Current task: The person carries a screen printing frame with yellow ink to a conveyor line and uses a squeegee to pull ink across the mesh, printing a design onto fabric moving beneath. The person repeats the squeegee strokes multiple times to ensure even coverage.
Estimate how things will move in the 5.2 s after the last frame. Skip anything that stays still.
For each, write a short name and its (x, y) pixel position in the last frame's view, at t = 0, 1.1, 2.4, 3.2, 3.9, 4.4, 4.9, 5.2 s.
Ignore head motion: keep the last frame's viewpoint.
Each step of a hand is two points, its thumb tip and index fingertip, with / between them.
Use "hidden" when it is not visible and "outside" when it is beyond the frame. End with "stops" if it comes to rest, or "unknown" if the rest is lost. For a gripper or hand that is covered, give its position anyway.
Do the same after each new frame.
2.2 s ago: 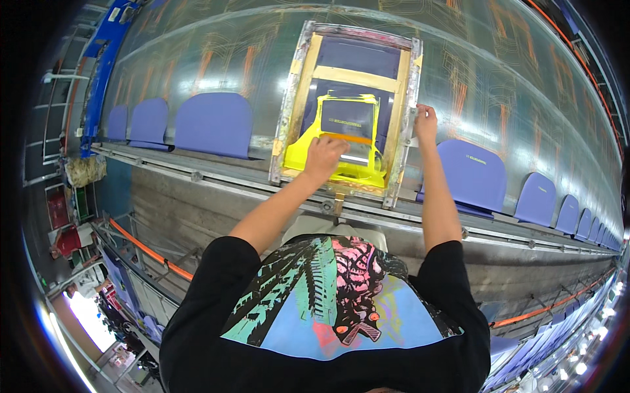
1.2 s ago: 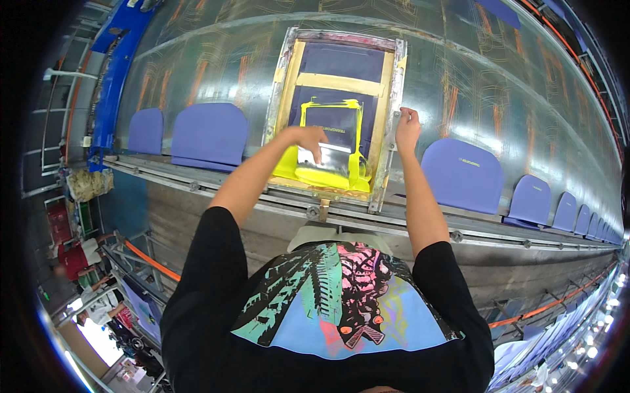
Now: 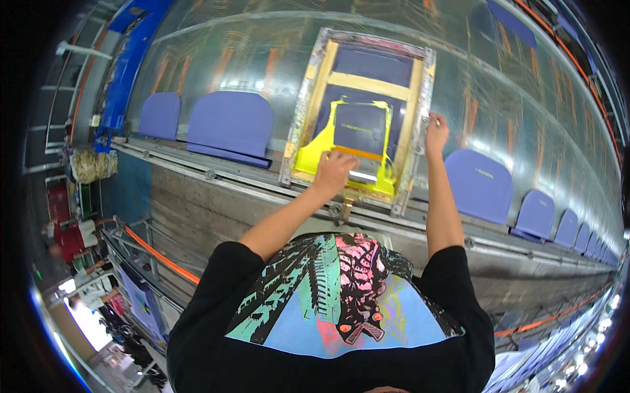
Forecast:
screen printing frame with yellow ink: (360, 117) (348, 117) (341, 114) (331, 115) (323, 113) (323, 117) (332, 107) (358, 105)
metal-handled squeegee: (355, 165) (341, 114) (335, 165) (324, 117) (320, 104) (313, 140) (276, 117) (302, 121)
left hand: (343, 169)/(355, 161) (330, 122)/(335, 115) (323, 175)/(333, 164) (315, 127)/(321, 119) (310, 105)/(320, 102) (303, 141)/(314, 136) (279, 119)/(268, 112) (296, 116)/(296, 123)
right hand: (430, 114)/(428, 114) (413, 118)/(411, 118) (414, 111)/(413, 113) (399, 117)/(398, 118) (392, 114)/(390, 115) (392, 117)/(391, 118) (392, 116)/(391, 111) (428, 116)/(425, 114)

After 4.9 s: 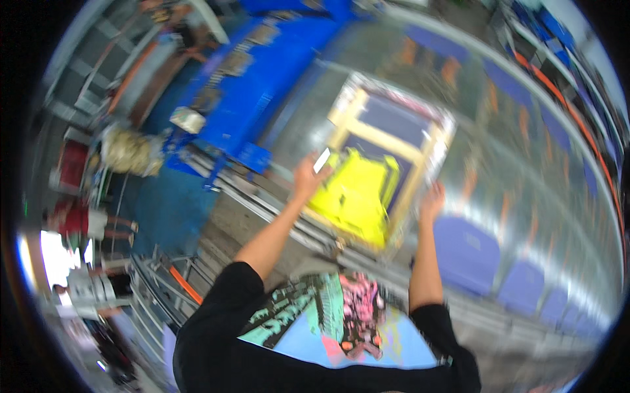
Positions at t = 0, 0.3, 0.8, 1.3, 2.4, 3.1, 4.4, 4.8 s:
screen printing frame with yellow ink: (380, 164) (404, 166) (365, 132) (267, 142) (188, 154) (202, 134) (284, 50) (323, 30)
metal-handled squeegee: (326, 162) (349, 172) (291, 153) (213, 189) (188, 204) (191, 175) (254, 84) (286, 58)
left hand: (328, 165)/(318, 155) (345, 166)/(342, 172) (272, 152)/(288, 154) (193, 197)/(214, 189) (178, 208)/(189, 211) (179, 175)/(192, 189) (247, 82)/(251, 85) (280, 55)/(282, 60)
right hand: (434, 182)/(433, 177) (467, 186)/(464, 184) (496, 127)/(489, 114) (389, 61)/(378, 56) (221, 109)/(221, 109) (241, 95)/(241, 99) (325, 38)/(323, 42) (360, 26)/(358, 30)

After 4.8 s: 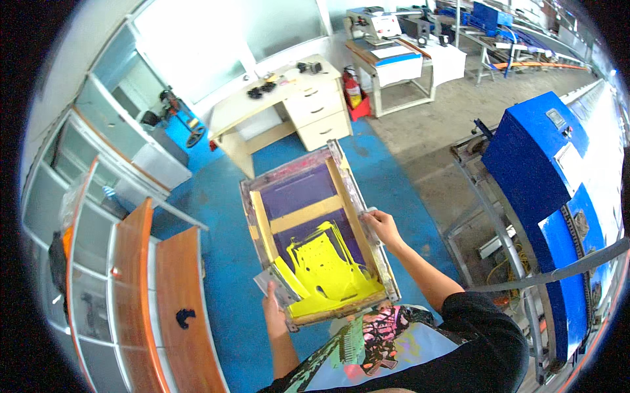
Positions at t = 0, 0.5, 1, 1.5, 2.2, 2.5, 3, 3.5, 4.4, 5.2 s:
screen printing frame with yellow ink: (317, 236) (340, 178) (402, 137) (410, 129) (444, 117) (478, 106) (509, 92) (538, 93) (584, 176) (535, 357)
metal-handled squeegee: (281, 283) (294, 212) (350, 156) (355, 145) (388, 115) (435, 99) (472, 77) (517, 69) (566, 148) outside
left hand: (271, 286)/(277, 283) (287, 208)/(291, 210) (342, 149)/(343, 155) (352, 137)/(349, 144) (385, 104)/(383, 111) (435, 88)/(434, 95) (474, 71)/(470, 76) (519, 64)/(517, 70) (569, 141)/(565, 149) outside
right hand: (365, 218)/(364, 223) (394, 173)/(392, 176) (444, 151)/(442, 154) (451, 141)/(449, 144) (477, 142)/(474, 144) (504, 123)/(502, 125) (530, 107)/(536, 110) (548, 111)/(550, 119) (605, 217)/(606, 219) (575, 328)/(574, 325)

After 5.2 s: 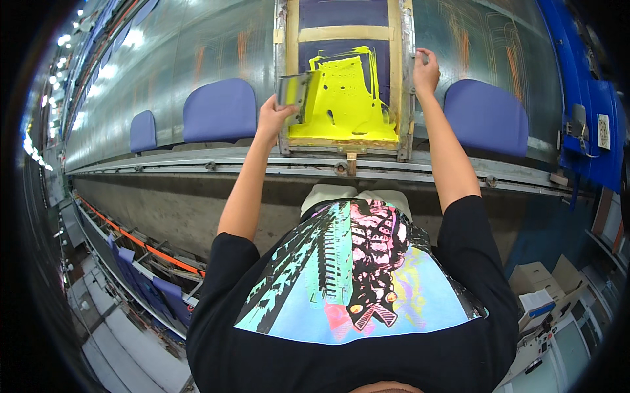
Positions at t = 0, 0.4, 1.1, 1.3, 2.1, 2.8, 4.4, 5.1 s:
screen printing frame with yellow ink: (345, 67) (353, 60) (353, 58) (350, 59) (337, 52) (392, 44) (386, 67) (422, 71)
metal-handled squeegee: (297, 95) (348, 110) (350, 92) (344, 65) (328, 95) (403, 110) (383, 91) (428, 120)
left hand: (298, 107)/(293, 98) (340, 115)/(341, 106) (336, 93)/(348, 87) (331, 72)/(342, 65) (323, 109)/(329, 95) (381, 123)/(398, 107) (368, 92)/(382, 86) (413, 128)/(428, 118)
right hand: (418, 53)/(419, 51) (422, 49)/(423, 48) (422, 50)/(422, 48) (420, 48)/(420, 46) (396, 36)/(397, 37) (470, 25)/(469, 26) (467, 63)/(466, 64) (500, 68)/(498, 67)

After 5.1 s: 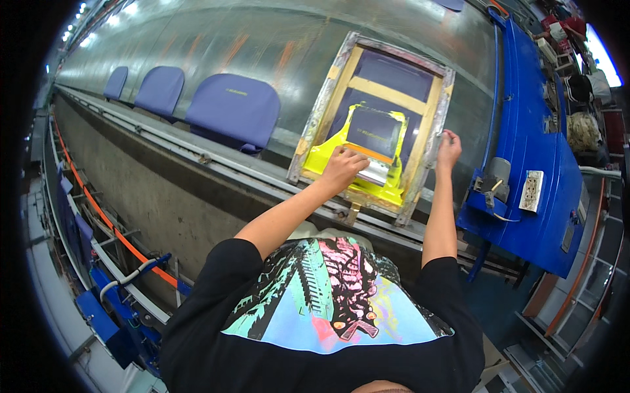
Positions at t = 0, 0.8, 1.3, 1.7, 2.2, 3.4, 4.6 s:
screen printing frame with yellow ink: (375, 123) (331, 98) (289, 57) (289, 56) (293, 46) (276, 40) (402, 82)
metal-handled squeegee: (365, 164) (319, 130) (270, 87) (271, 82) (279, 56) (254, 66) (403, 110)
left hand: (352, 168)/(365, 163) (306, 139)/(318, 130) (257, 92)/(265, 85) (263, 82)/(270, 79) (270, 59)/(279, 56) (243, 74)/(253, 61) (393, 108)/(404, 107)
right hand: (443, 132)/(442, 132) (395, 99)/(395, 98) (349, 53)/(351, 53) (349, 51)/(350, 51) (356, 44)/(356, 45) (338, 33)/(339, 36) (451, 90)/(449, 91)

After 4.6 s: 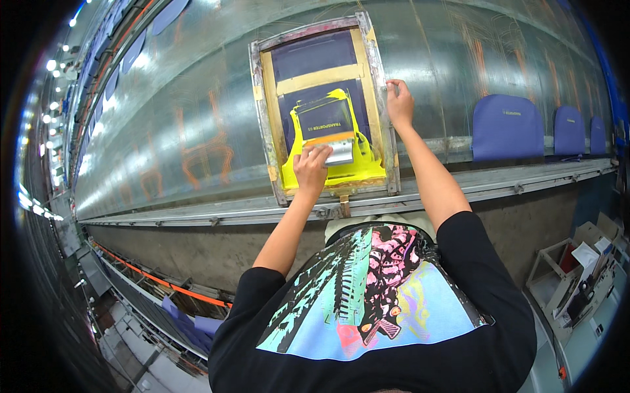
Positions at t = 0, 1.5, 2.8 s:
metal-handled squeegee: (330, 150) (325, 171) (268, 140)
left hand: (318, 155)/(329, 148) (315, 183)/(325, 169) (255, 130)/(264, 130)
right hand: (389, 84)/(390, 84) (386, 83)/(386, 82) (378, 77)/(379, 77)

